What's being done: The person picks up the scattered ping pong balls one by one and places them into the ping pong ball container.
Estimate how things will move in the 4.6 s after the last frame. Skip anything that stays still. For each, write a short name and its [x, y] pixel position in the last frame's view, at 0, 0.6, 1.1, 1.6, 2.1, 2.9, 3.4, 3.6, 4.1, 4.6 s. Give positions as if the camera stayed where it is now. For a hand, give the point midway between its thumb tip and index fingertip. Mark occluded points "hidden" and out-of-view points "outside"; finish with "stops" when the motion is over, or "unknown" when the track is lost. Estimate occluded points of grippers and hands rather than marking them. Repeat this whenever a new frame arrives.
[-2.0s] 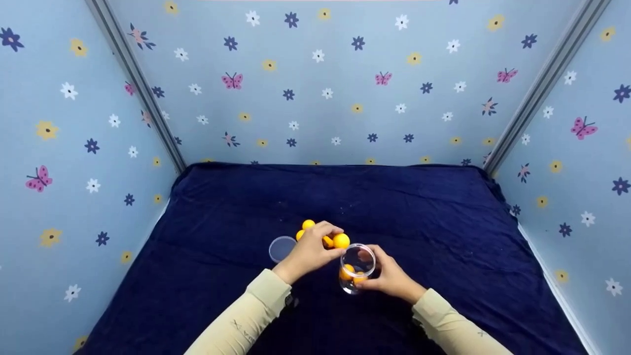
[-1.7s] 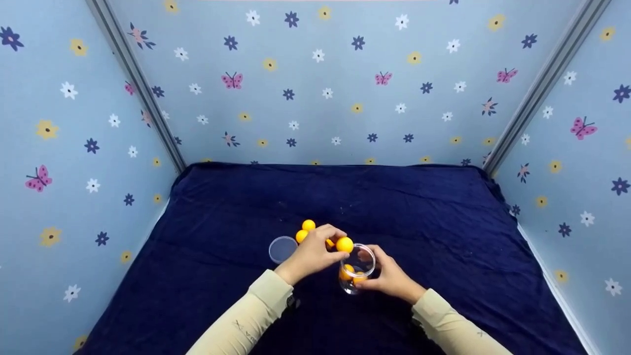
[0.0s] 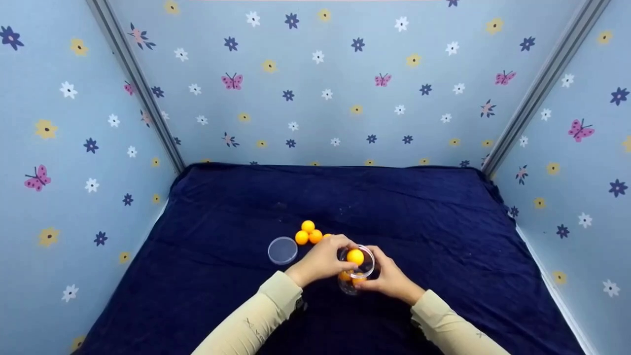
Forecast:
left hand: [351, 253] [350, 252] [344, 249] [335, 246] [321, 242] [303, 236] [296, 233] stops

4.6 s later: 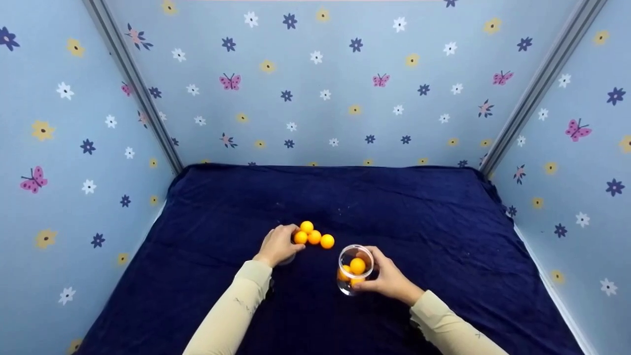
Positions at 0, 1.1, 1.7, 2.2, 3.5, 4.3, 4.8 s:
orange ping pong ball: [300, 238] [297, 236] [298, 230] [305, 227] [324, 231] [340, 239] [345, 245]
left hand: [296, 234] [292, 232] [293, 228] [301, 225] [320, 228] [334, 237] [341, 242]

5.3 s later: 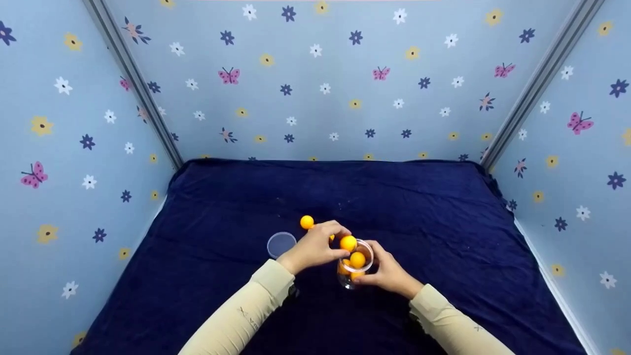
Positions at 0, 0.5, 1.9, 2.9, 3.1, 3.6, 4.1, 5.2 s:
orange ping pong ball: [348, 244] [350, 249] [349, 269] stops
left hand: [342, 241] [345, 246] [341, 244] [326, 239] [322, 237] [314, 231] [309, 228] [300, 220]

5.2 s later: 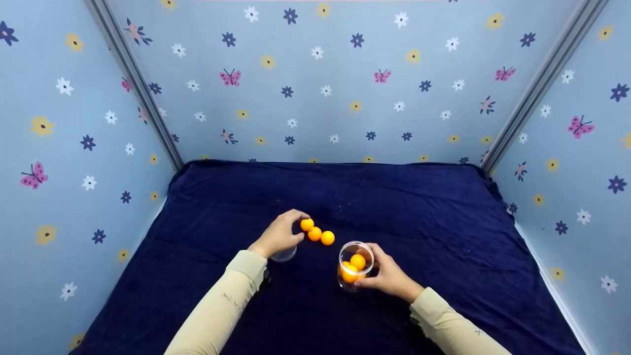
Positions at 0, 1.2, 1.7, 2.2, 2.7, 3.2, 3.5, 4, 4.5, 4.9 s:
orange ping pong ball: [307, 225] [307, 225] [307, 225] [307, 224] [305, 222] [304, 215] [306, 213] [310, 213] [315, 215] [317, 217]
left hand: [300, 222] [299, 216] [300, 217] [303, 220] [301, 218] [299, 211] [302, 209] [306, 210] [311, 212] [314, 214]

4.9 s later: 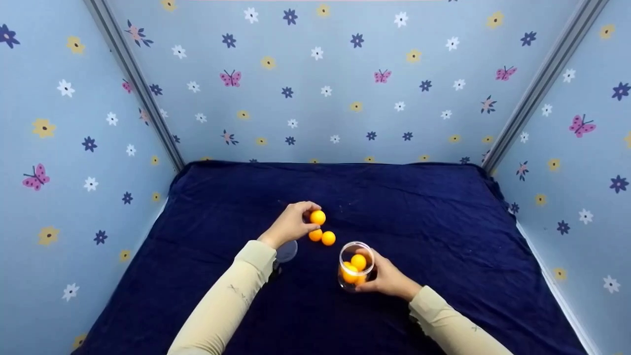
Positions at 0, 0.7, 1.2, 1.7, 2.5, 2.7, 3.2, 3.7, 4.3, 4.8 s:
orange ping pong ball: [317, 217] [321, 223] [324, 225] [330, 229] [350, 242] [354, 245] [358, 253] [361, 255] [364, 264] [364, 264]
left hand: [314, 214] [317, 218] [319, 221] [326, 226] [344, 239] [348, 243] [353, 249] [354, 251] [354, 252] [350, 240]

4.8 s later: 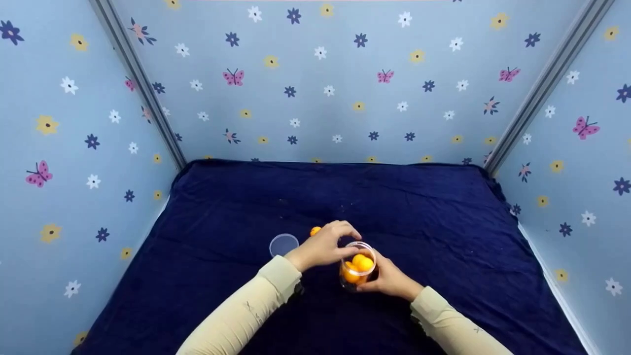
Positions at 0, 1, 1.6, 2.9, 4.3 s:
left hand: [352, 240] [326, 227] [316, 229] stops

